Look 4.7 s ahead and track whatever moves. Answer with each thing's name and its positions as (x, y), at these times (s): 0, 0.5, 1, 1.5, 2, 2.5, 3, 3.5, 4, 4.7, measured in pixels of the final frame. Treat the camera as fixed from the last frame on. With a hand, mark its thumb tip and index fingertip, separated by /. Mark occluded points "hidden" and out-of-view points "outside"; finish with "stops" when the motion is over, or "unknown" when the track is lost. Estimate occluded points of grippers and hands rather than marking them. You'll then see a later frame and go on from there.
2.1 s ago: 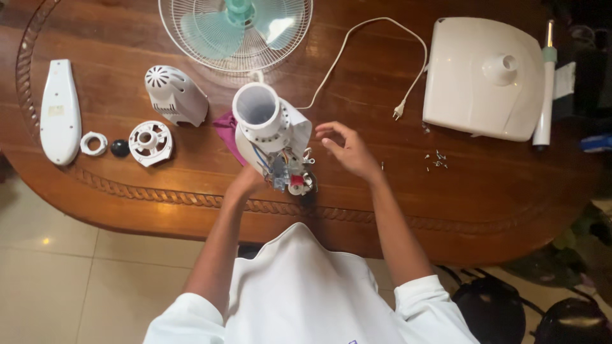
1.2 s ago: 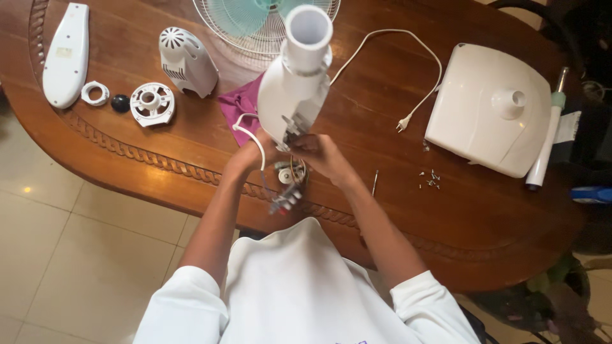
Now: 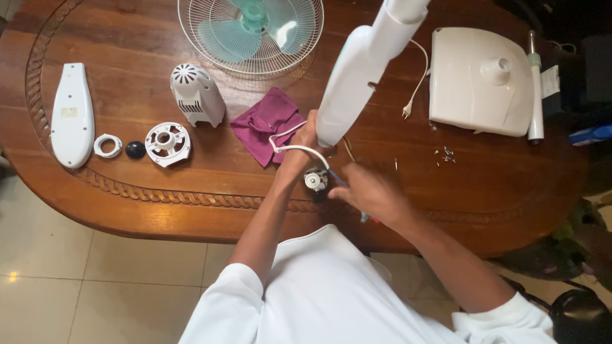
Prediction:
white fan column with motor: (349, 91) (357, 93) (356, 106) (352, 109) (343, 96) (343, 95) (356, 93) (366, 89) (368, 90) (371, 101)
wired push-button switch: (363, 212) (389, 159) (397, 149) (417, 112) (383, 124) (353, 160) stops
white power cord with plug: (301, 148) (330, 124) (338, 86) (376, 2) (292, 76) (293, 88) stops
left hand: (334, 148)/(323, 117) (333, 153)/(331, 120) (334, 164)/(332, 125) (331, 159)/(328, 125) (329, 152)/(331, 125) (335, 156)/(333, 121) (336, 151)/(330, 110) (339, 148)/(331, 112) (332, 150)/(333, 118) (331, 160)/(329, 124)
right hand: (329, 192)/(350, 185) (375, 117)/(373, 117) (388, 125)/(368, 123) (504, 35)/(475, 38) (407, 85)/(409, 80) (324, 171)/(319, 159) (326, 171)/(329, 171) (317, 180)/(316, 178) (315, 180)/(315, 178) (305, 192)/(313, 175)

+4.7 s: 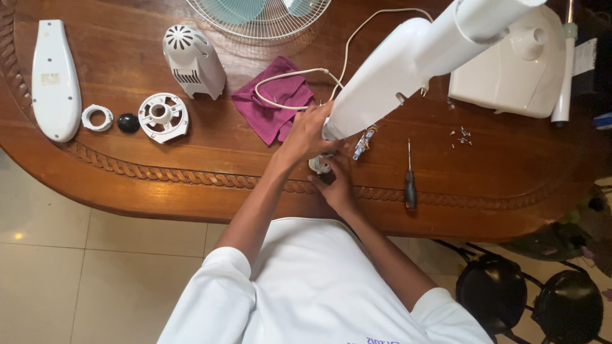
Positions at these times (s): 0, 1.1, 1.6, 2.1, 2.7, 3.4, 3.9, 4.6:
white fan column with motor: (390, 78) (392, 108) (392, 94) (355, 89) (371, 89) (389, 83) (393, 82) (396, 84)
left hand: (343, 145)/(342, 104) (329, 152)/(333, 119) (328, 154)/(329, 120) (335, 150)/(339, 120) (332, 148)/(333, 106) (329, 147)/(327, 112) (325, 149)/(326, 113) (325, 151)/(329, 115)
right hand: (311, 177)/(321, 159) (316, 175)/(326, 163) (316, 175)/(325, 164) (419, 144)/(423, 143) (447, 128)/(447, 128) (330, 162)/(328, 159) (322, 165)/(323, 162) (320, 166)/(324, 162)

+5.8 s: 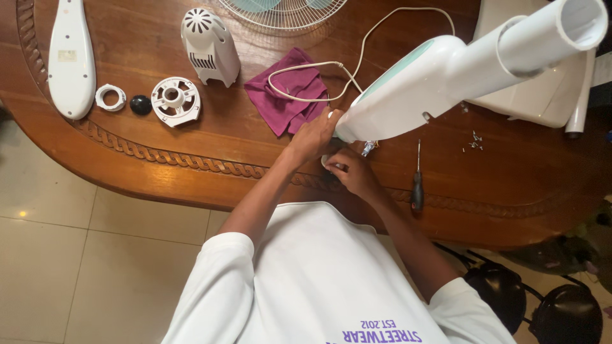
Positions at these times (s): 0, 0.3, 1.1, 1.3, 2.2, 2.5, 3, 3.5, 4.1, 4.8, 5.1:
white fan column with motor: (416, 88) (417, 89) (419, 93) (419, 93) (416, 93) (417, 86) (405, 74) (413, 69) (415, 71) (417, 68) (419, 68)
black and red screwdriver: (418, 180) (418, 180) (418, 180) (418, 180) (418, 177) (441, 165) (359, 154) (347, 158) stops
right hand: (327, 169)/(330, 164) (330, 170)/(332, 163) (327, 170)/(335, 163) (328, 167)/(333, 163) (410, 192)/(421, 185) (436, 168)/(460, 154) (354, 163)/(364, 134) (345, 167)/(354, 140) (344, 163)/(354, 138) stops

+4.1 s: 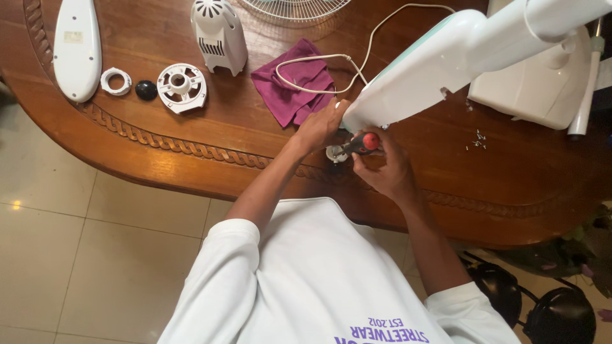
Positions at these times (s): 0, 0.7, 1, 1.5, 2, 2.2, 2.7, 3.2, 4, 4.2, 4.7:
white fan column with motor: (426, 69) (428, 66) (429, 65) (424, 62) (426, 61) (419, 64) (428, 67) (425, 73) (419, 80) (422, 79) (429, 81)
black and red screwdriver: (359, 145) (359, 144) (359, 144) (346, 143) (343, 127) (340, 128) (333, 130) (342, 123) hidden hidden hidden
left hand: (346, 140)/(347, 109) (344, 140)/(348, 109) (343, 141)/(347, 107) (345, 135)/(345, 107) (343, 130)/(345, 105) (341, 130)/(344, 105) (343, 128)/(345, 103) (344, 129)/(344, 107) (341, 129)/(348, 97) (330, 137)/(320, 102) (337, 160)/(326, 133)
right hand: (354, 156)/(365, 130) (354, 154)/(365, 128) (355, 154)/(366, 129) (337, 154)/(342, 130) (328, 152)/(337, 131) (327, 152)/(343, 138) (325, 150)/(321, 136) (326, 154)/(327, 129) (327, 151)/(331, 137) (329, 151)/(330, 138) (334, 153)/(329, 135)

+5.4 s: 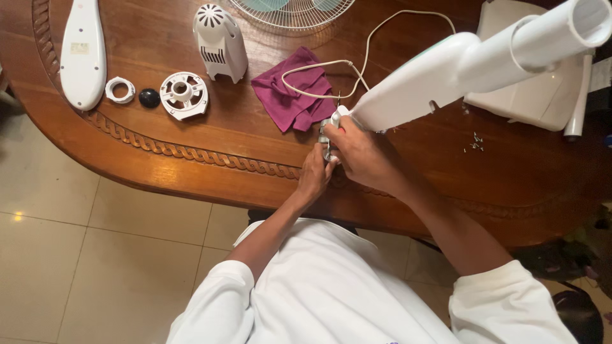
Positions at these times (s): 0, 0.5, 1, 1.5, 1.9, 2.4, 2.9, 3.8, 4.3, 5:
white fan column with motor: (426, 81) (425, 84) (414, 94) (392, 63) (416, 47) (386, 52) (351, 129) (337, 151) (337, 149) (333, 158)
black and red screwdriver: (328, 148) (350, 132) (405, 165) (463, 200) (422, 188) (473, 99) stops
wired push-button switch: (387, 139) (387, 139) (387, 139) (387, 139) (387, 139) (374, 156) (399, 162) (379, 182) (404, 171) (408, 156)
white power cord with plug: (349, 63) (349, 63) (349, 63) (349, 63) (349, 63) (349, 63) (349, 63) (349, 63) (349, 63) (391, 78)
left hand: (335, 158)/(326, 147) (333, 159)/(324, 144) (330, 161)/(325, 146) (381, 142)/(344, 41) (392, 62)/(398, 47) (371, 43)/(357, 71) (366, 102)/(355, 111) (355, 125)/(340, 133) (346, 169)/(354, 147) (339, 161)/(335, 158)
right hand: (339, 156)/(330, 135) (340, 154)/(330, 134) (328, 149)/(336, 134) (346, 203)/(347, 182) (401, 178)/(418, 156) (361, 169)/(364, 151) (385, 213)/(415, 171) (373, 196)/(373, 176) (398, 188)/(400, 174) (433, 153)/(426, 137)

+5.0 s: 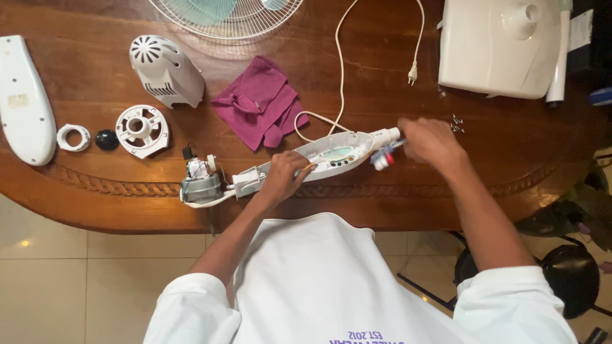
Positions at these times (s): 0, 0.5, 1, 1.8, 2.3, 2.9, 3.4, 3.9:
white fan column with motor: (311, 162) (313, 175) (308, 160) (311, 168) (310, 189) (306, 170) (294, 164) (289, 169)
black and red screwdriver: (430, 113) (430, 113) (430, 113) (430, 113) (392, 205) (453, 139) stops
wired push-button switch: (382, 158) (382, 164) (383, 152) (358, 130) (356, 150) (352, 131) (342, 153) (333, 159)
white power cord with plug: (341, 96) (350, 115) (357, 95) (365, 82) stops
left hand: (313, 172)/(309, 169) (312, 188)/(300, 181) (304, 184)/(288, 177) (306, 167)/(305, 156) (356, 158)/(352, 142) (349, 137)/(355, 125) (336, 161)/(339, 150) (319, 160)/(321, 161)
right hand: (409, 148)/(400, 131) (409, 160)/(415, 158) (418, 135)/(420, 133) (398, 148)/(400, 145) (376, 202)/(385, 204) (380, 149)/(389, 135) (360, 153)/(363, 137) (357, 156)/(360, 142)

